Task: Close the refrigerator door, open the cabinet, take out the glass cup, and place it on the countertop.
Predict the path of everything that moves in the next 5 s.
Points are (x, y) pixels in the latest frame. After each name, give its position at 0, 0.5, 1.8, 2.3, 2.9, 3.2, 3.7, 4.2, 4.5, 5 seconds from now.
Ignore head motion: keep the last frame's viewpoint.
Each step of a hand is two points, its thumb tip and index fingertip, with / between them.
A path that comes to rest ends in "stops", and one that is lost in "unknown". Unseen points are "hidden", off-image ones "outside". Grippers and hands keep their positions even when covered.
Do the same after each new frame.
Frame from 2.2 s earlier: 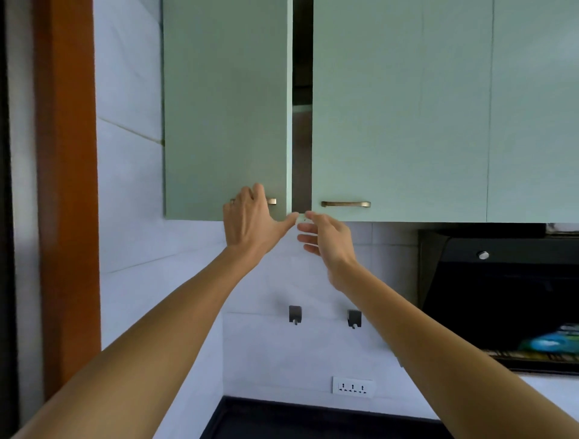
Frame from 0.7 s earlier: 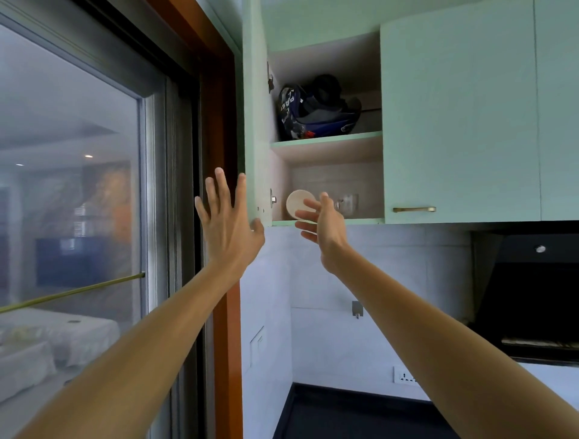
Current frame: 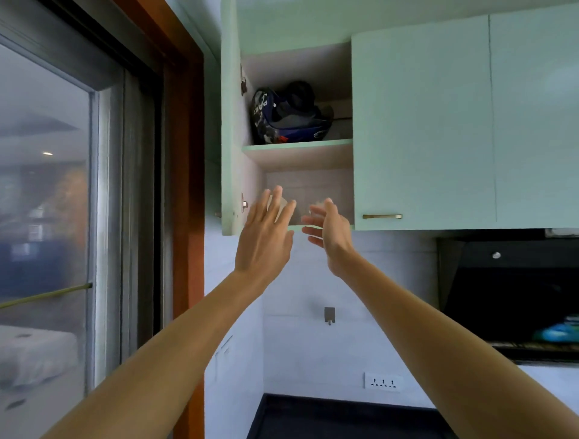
clear glass mug: (319, 211) (319, 211) (317, 214) (324, 210) (311, 210) (326, 221) (426, 278) outside outside outside
left hand: (288, 233)/(286, 201) (326, 216)/(311, 201) (308, 210)/(311, 208) (304, 212)/(310, 211) (288, 207)/(295, 205) (302, 217)/(307, 216) (393, 272)/(402, 273) outside outside outside
right hand: (328, 201)/(306, 209) (370, 197)/(352, 202) (333, 191)/(321, 193) (342, 191)/(329, 194) (350, 203)/(336, 208) (368, 215)/(355, 219) (471, 267)/(451, 271) outside outside outside

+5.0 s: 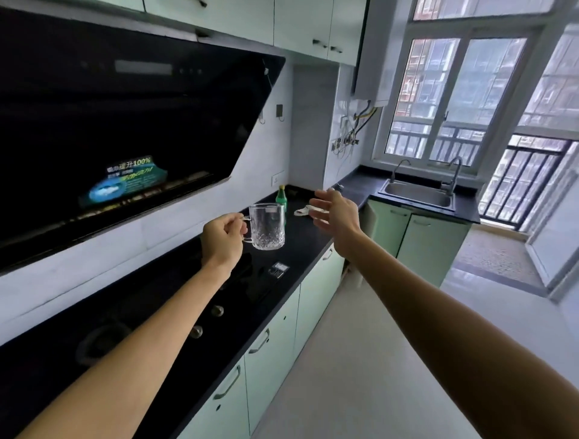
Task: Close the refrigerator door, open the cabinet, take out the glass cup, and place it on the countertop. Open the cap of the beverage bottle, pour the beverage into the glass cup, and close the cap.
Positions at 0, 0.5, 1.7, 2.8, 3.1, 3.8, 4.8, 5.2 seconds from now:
clear glass mug: (267, 226) (296, 216) (305, 215) (288, 217) (289, 220) (297, 211) hidden hidden
left hand: (237, 220)/(245, 218) (276, 213)/(281, 212) (290, 219)/(294, 220) (279, 230)/(279, 228) (282, 233)/(282, 232) (274, 212)/(268, 214) (250, 189)/(220, 199) (211, 217)/(102, 258)
right hand: (329, 192)/(313, 196) (350, 193)/(338, 194) (326, 204)/(321, 206) (300, 218)/(296, 219) (299, 216)/(295, 218) (291, 195)/(287, 195) (226, 156)/(220, 160) (159, 134)/(151, 141)

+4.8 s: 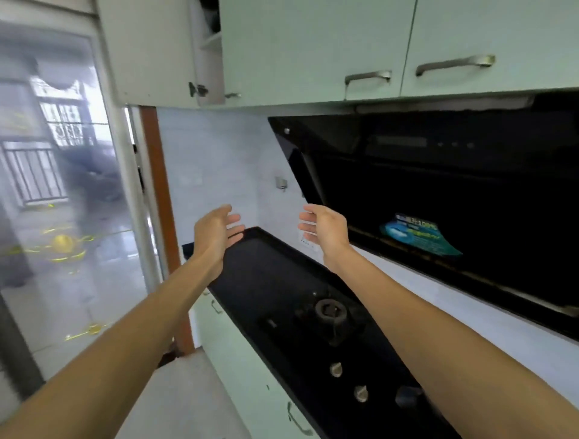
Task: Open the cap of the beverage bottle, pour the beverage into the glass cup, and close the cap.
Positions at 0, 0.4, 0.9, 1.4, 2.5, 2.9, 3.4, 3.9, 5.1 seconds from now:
light green cabinet door: (152, 45) (152, 45) (152, 45) (152, 45) (152, 45) (152, 45) (141, 30) (155, 20) (183, 31)
left hand: (227, 207)/(231, 206) (145, 167)/(151, 167) (130, 142)/(140, 146) (109, 105)/(127, 115) (84, 73)/(102, 82) (92, 69)/(110, 77) (93, 67)/(117, 75) (129, 67)/(152, 74) (200, 81)/(208, 81)
right hand: (311, 210)/(302, 209) (220, 164)/(214, 164) (185, 140)/(179, 141) (165, 118)/(160, 118) (136, 93)/(131, 93) (143, 88)/(137, 89) (137, 87)/(132, 89) (156, 86)/(154, 87) (214, 90)/(211, 93)

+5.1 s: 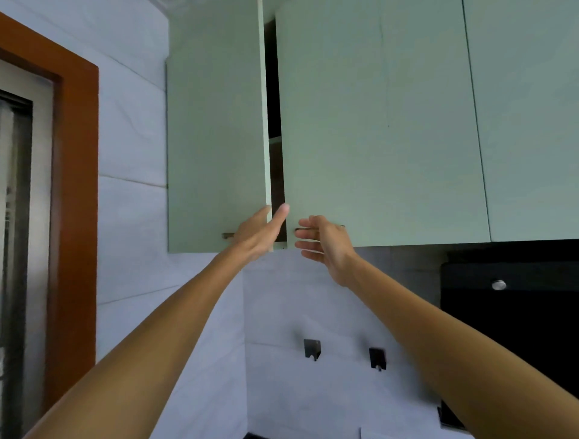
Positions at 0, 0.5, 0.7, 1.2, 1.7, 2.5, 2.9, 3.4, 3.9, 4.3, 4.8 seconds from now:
light green cabinet door: (220, 127) (215, 139) (218, 142) (216, 161) (227, 203) hidden hidden hidden hidden hidden hidden
left hand: (285, 204)/(270, 204) (286, 245)/(265, 205) (293, 249)/(272, 207) (299, 251)/(275, 209) (326, 265)/(299, 232) outside outside outside unknown
right hand: (313, 219)/(298, 224) (304, 213)/(292, 219) (299, 217)/(288, 223) (302, 220)/(291, 226) (357, 238)/(345, 245) outside unknown

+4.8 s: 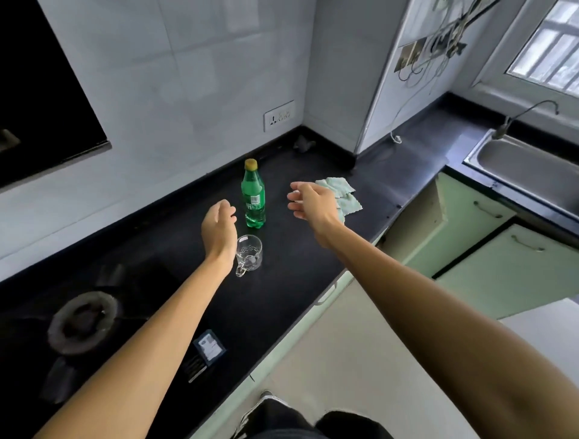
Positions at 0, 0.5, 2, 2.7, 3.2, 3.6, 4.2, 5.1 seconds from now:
green plastic beverage bottle: (253, 196) (253, 196) (232, 205) (235, 205) (236, 208) (244, 206) (240, 206) (244, 209)
yellow bottle cap: (251, 165) (251, 165) (263, 170) hidden hidden hidden hidden (270, 173)
left hand: (226, 203)/(228, 201) (232, 189)/(228, 188) (250, 203)/(231, 185) (253, 205)/(235, 187) (255, 207)/(235, 189) (260, 204)/(247, 194) (255, 204)/(237, 188) (259, 208)/(246, 191)
right hand: (299, 188)/(290, 187) (289, 168)/(281, 167) (260, 162)/(277, 176) (263, 162)/(276, 180) (259, 163)/(277, 181) (258, 160)/(277, 178) (258, 165)/(280, 177) (259, 168)/(280, 177)

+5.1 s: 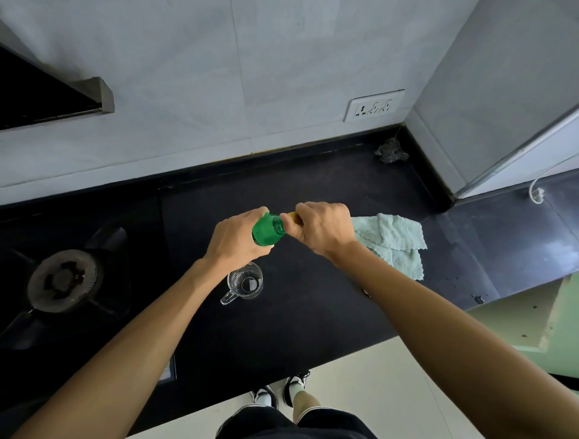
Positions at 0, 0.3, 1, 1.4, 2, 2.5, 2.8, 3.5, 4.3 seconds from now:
green plastic beverage bottle: (258, 233) (251, 231) (244, 230) (247, 229) (235, 236) (228, 242) (225, 244) (213, 250) (181, 283)
yellow bottle cap: (294, 218) (291, 216) (284, 212) (280, 212) (265, 219) (257, 222) (252, 225) (239, 230) (257, 240)
left hand: (274, 242)/(267, 213) (266, 240)/(254, 210) (263, 235)/(244, 208) (266, 235)/(251, 208) (254, 241)/(239, 220) (243, 244)/(226, 222) (239, 247)/(222, 225) (228, 253)/(210, 231) (199, 287)/(185, 269)
right hand: (283, 204)/(311, 223) (293, 198)/(310, 228) (272, 201)/(299, 225) (267, 202)/(297, 215) (257, 217)/(276, 214) (253, 219)/(273, 226) (244, 221)/(266, 218) (227, 226)/(254, 233) (251, 241)/(263, 242)

